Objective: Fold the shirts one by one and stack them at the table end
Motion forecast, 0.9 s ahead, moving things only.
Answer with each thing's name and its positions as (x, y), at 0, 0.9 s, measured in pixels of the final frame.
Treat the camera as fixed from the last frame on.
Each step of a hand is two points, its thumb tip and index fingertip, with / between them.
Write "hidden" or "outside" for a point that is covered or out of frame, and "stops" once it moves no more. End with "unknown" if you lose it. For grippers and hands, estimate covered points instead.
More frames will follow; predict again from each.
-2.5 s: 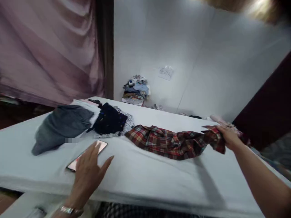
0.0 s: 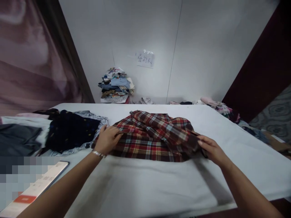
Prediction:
red and brown plaid shirt: (152, 137) (155, 154)
right hand: (196, 141)/(192, 141) (213, 143)/(211, 142)

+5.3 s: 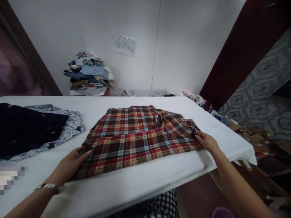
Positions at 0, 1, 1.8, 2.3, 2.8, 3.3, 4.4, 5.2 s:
red and brown plaid shirt: (136, 138) (142, 137) (146, 137) (139, 137) (141, 136) (136, 134) stops
left hand: (89, 150)/(86, 149) (151, 121)/(149, 121) (135, 129)/(140, 130) (148, 129)/(153, 121) (150, 125)/(158, 121) (150, 131)/(158, 127) (134, 150)/(137, 153) (102, 159)/(116, 152)
right hand: (196, 135)/(196, 132) (179, 135)/(178, 130) (180, 134)/(179, 132) (180, 134)/(179, 132) (181, 134)/(179, 132) (180, 133)/(179, 132) (198, 142)/(195, 131) (200, 147)/(193, 143)

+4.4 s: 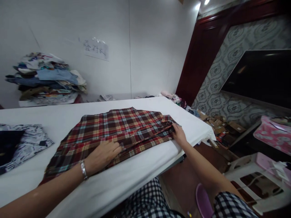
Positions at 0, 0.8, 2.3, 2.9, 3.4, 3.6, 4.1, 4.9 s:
red and brown plaid shirt: (118, 136) (117, 138) (118, 141) (120, 142) (120, 144) (122, 145) (120, 145) (117, 137)
left hand: (116, 150)/(120, 152) (81, 169)/(97, 158) (89, 140)/(87, 136) (86, 132)/(82, 130) (87, 131)/(82, 129) (87, 131)/(81, 129) (86, 125)/(85, 118) (84, 108)/(85, 109)
right hand: (174, 132)/(171, 123) (176, 136)/(172, 134) (142, 124)/(141, 121) (133, 111)/(134, 110) (133, 124)/(132, 127) (128, 114)/(130, 116) (125, 109)/(127, 111) (146, 85)/(145, 87)

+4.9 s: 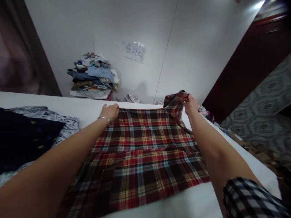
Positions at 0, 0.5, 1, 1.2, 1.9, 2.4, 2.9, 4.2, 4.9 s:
red and brown plaid shirt: (143, 151) (144, 166) (144, 166) (144, 161) (145, 164) (148, 162) (154, 175) (152, 163) (149, 165)
left hand: (118, 109)/(118, 109) (107, 163)/(116, 164) (114, 153)/(113, 151) (114, 141)/(112, 136) (119, 137)/(117, 134) (126, 149)/(128, 149) (108, 173)/(121, 166) (132, 146)/(128, 138) (120, 146)/(112, 141)
right hand: (188, 94)/(186, 96) (223, 165)/(220, 165) (202, 145)/(200, 143) (189, 136)/(189, 136) (194, 133)/(195, 130) (201, 137)/(199, 138) outside (184, 144)/(182, 139) (180, 144)/(180, 138)

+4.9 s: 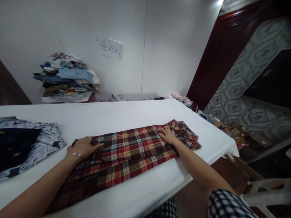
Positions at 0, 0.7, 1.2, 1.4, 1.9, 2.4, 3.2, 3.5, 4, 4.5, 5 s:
red and brown plaid shirt: (134, 153) (143, 150) (148, 149) (149, 150) (154, 149) (164, 147) (161, 145) (159, 146) (141, 151) (138, 155) (154, 149)
left hand: (103, 142)/(95, 139) (80, 147)/(74, 153) (82, 159)/(78, 158) (81, 156)/(80, 156) (93, 151)/(91, 143) (125, 145)/(122, 137) (114, 149)/(112, 144) (117, 149)/(113, 144) (100, 149)/(96, 142) (90, 160)/(85, 159) (133, 143)/(131, 137)
right hand: (161, 132)/(162, 127) (153, 142)/(153, 135) (152, 142)/(152, 135) (133, 150)/(135, 139) (122, 165)/(123, 152) (145, 136)/(143, 132) (135, 131)/(136, 126) (127, 149)/(130, 138) (108, 168)/(112, 151) (101, 185)/(102, 165) (153, 141)/(148, 139)

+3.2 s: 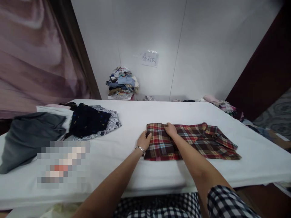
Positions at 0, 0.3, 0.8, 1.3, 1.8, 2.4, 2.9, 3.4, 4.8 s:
red and brown plaid shirt: (189, 142) (187, 142) (170, 141) (167, 144) (182, 141) (180, 142) stops
left hand: (150, 134)/(148, 131) (151, 135)/(148, 131) (141, 131)/(138, 126) (135, 136)/(132, 136) (165, 131)/(163, 127) (169, 144)/(167, 136) (165, 139)/(163, 132) (163, 132)/(159, 127) (182, 123)/(181, 117)
right hand: (165, 125)/(166, 121) (159, 136)/(161, 129) (146, 145)/(149, 135) (142, 154)/(142, 142) (182, 135)/(176, 133) (183, 149)/(182, 137) (182, 140)/(185, 133) (182, 144)/(182, 136) (191, 146)/(190, 148)

